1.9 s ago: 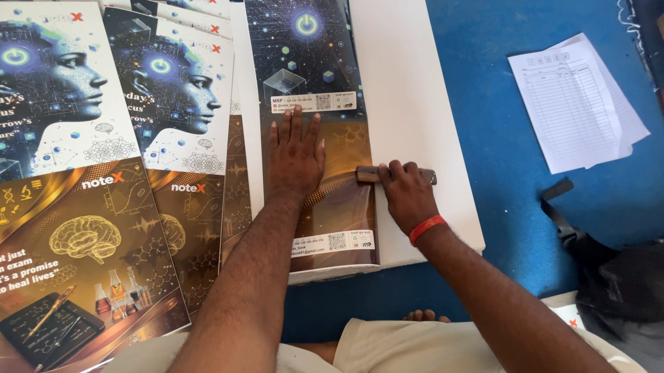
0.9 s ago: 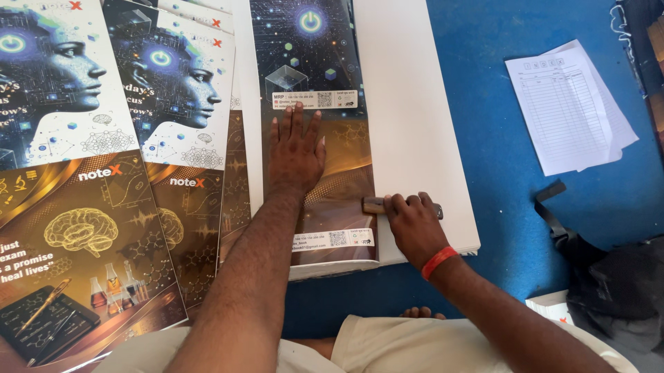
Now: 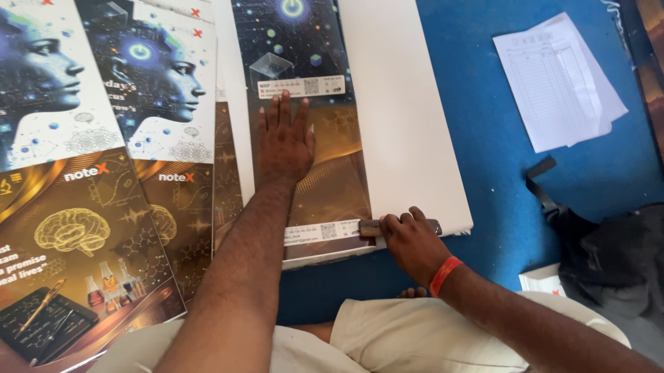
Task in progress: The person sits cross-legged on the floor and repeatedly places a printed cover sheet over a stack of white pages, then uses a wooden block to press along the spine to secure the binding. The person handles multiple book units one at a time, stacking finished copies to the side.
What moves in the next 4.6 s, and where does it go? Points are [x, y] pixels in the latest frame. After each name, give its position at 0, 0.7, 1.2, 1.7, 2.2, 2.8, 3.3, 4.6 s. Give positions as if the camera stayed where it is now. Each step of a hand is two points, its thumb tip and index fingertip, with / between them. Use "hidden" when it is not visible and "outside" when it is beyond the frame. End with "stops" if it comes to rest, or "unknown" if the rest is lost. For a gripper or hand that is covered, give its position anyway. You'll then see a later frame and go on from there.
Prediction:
long blue and gold notebook: [307, 109] [306, 111] [304, 114] [302, 129] stops
dark brown wooden block: [399, 228] [401, 247] [385, 200] [380, 184] [378, 148] [375, 137] [373, 125] [371, 89]
left hand: [311, 130]/[303, 100] [312, 130]/[303, 99] [311, 132]/[302, 101] [308, 151]/[300, 121] [309, 157]/[302, 126] stops
right hand: [396, 239]/[386, 218] [401, 258]/[392, 243] [406, 206]/[388, 197] [388, 192]/[377, 174] [370, 173]/[368, 150] [349, 183]/[355, 145] [353, 164]/[353, 134] [371, 128]/[351, 95]

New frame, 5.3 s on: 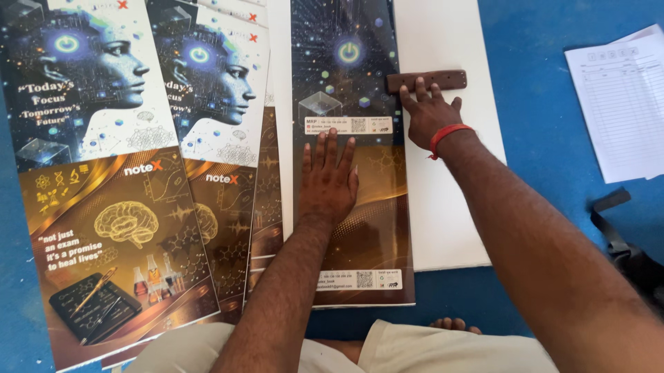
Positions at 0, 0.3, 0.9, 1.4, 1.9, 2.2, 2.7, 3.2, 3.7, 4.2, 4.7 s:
dark brown wooden block: [426, 82] [425, 73] [423, 61] [422, 47] [421, 41] [420, 34] [420, 28] [419, 21] [418, 16] [421, 7] [456, 56]
right hand: [421, 120]/[403, 87] [418, 111]/[402, 78] [417, 98]/[400, 65] [413, 85]/[399, 51] [407, 78]/[397, 44] [406, 71]/[396, 37] [404, 64]/[396, 27] [404, 55]/[394, 22] [402, 65]/[396, 31] [400, 29]/outside [420, 65]/[436, 39]

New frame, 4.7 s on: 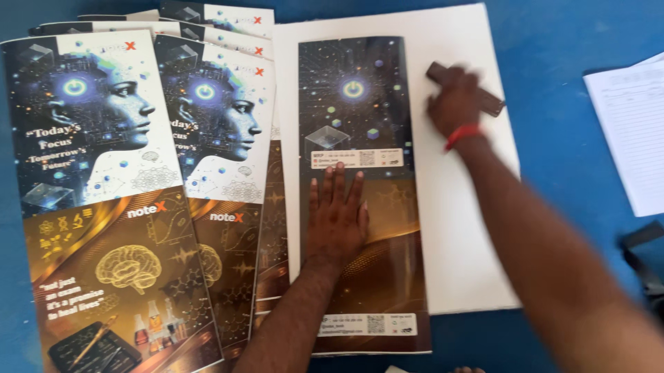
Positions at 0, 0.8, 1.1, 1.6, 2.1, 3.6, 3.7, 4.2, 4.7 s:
long blue and gold notebook: [359, 178] [376, 194] [410, 242] outside outside outside outside outside outside
dark brown wooden block: [465, 89] [503, 126] stops
left hand: [365, 206]/[358, 172] [371, 212]/[359, 181] [324, 44]/[322, 27] unknown
right hand: [428, 99]/[444, 73] [420, 130]/[418, 125] [514, 173]/[498, 151] outside unknown

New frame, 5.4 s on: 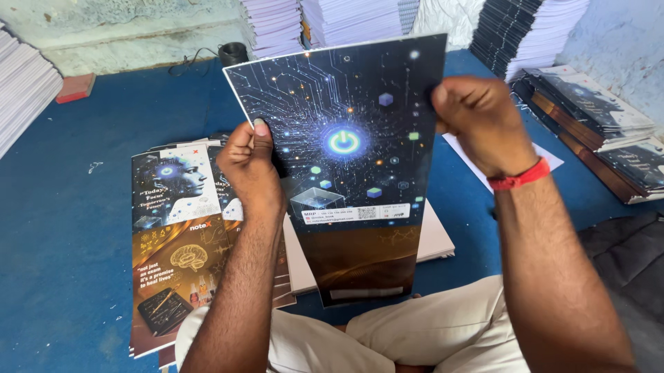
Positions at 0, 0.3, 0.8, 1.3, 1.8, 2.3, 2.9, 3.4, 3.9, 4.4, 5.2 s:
long blue and gold notebook: [356, 212] [357, 213] [372, 216] [357, 202] [372, 158] [346, 204] [338, 196] stops
left hand: [262, 123]/[276, 124] [268, 121]/[283, 123] [299, 128]/[301, 117] [301, 177]/[307, 176] [394, 241]/[358, 200] [331, 241]/[330, 232] [324, 241]/[315, 237] [341, 257]/[330, 238] [348, 262]/[340, 241] [346, 266]/[340, 245] [345, 268]/[339, 246]
right hand: [432, 100]/[425, 102] [435, 86]/[428, 97] [440, 140]/[424, 152] [394, 222]/[393, 216] [380, 148]/[387, 113] [392, 236]/[403, 216] [390, 252]/[389, 244] [389, 255]/[397, 238] [372, 261]/[370, 239] [373, 264]/[370, 243] [374, 266]/[370, 244]

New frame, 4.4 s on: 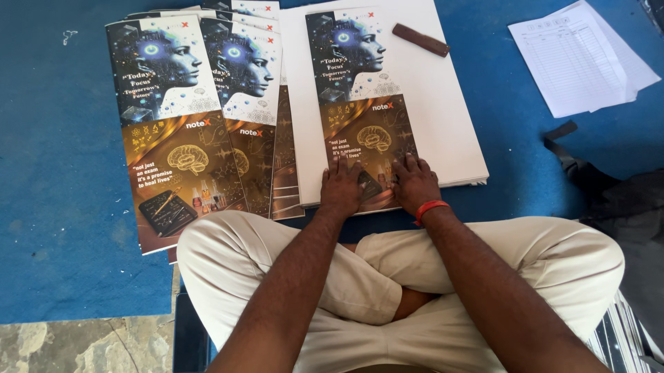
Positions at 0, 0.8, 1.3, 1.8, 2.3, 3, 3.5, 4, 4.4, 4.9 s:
long blue and gold notebook: [362, 100] [362, 103] [362, 103] [363, 102] [364, 103] [364, 103] [363, 93] [355, 53] [235, 73] [227, 115]
left hand: [364, 186]/[359, 163] [363, 188]/[358, 164] [362, 180]/[353, 159] [361, 178]/[353, 159] [359, 179]/[354, 158] [360, 179]/[352, 158] [357, 167]/[346, 154] [346, 175]/[337, 158] [354, 176]/[339, 160] [360, 181]/[337, 161]
right hand: [393, 187]/[394, 162] [395, 189]/[394, 164] [410, 178]/[429, 153] [406, 175]/[417, 153] [406, 176]/[416, 156] [405, 176]/[414, 158] [405, 157]/[416, 130] [391, 59]/[391, 20] [275, 87]/[289, 60] [269, 171]/[269, 140]

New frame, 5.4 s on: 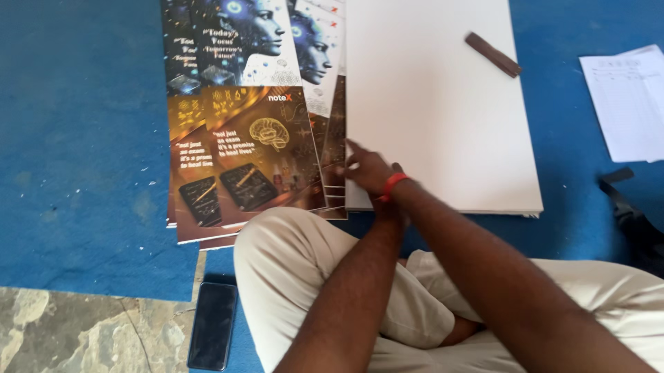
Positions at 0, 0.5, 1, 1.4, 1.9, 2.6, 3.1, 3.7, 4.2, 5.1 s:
dark brown wooden block: [493, 55] [493, 55] [493, 55] [480, 66] [520, 100] [566, 127] stops
left hand: [409, 189]/[394, 167] [414, 190]/[398, 164] [411, 181]/[404, 155] [409, 178]/[402, 151] [410, 175]/[405, 148] [412, 176]/[404, 147] [432, 171]/[433, 139] [431, 108]/[425, 64] [482, 124]/[537, 119] [401, 169]/[366, 136]
right hand: [343, 172]/[347, 136] [470, 174]/[478, 151] [466, 131]/[471, 111] [453, 102]/[471, 67] [499, 128]/[510, 115] [519, 178]/[536, 176] [470, 170]/[477, 136] [500, 149]/[531, 118] [502, 152]/[530, 121] [506, 172]/[529, 159]

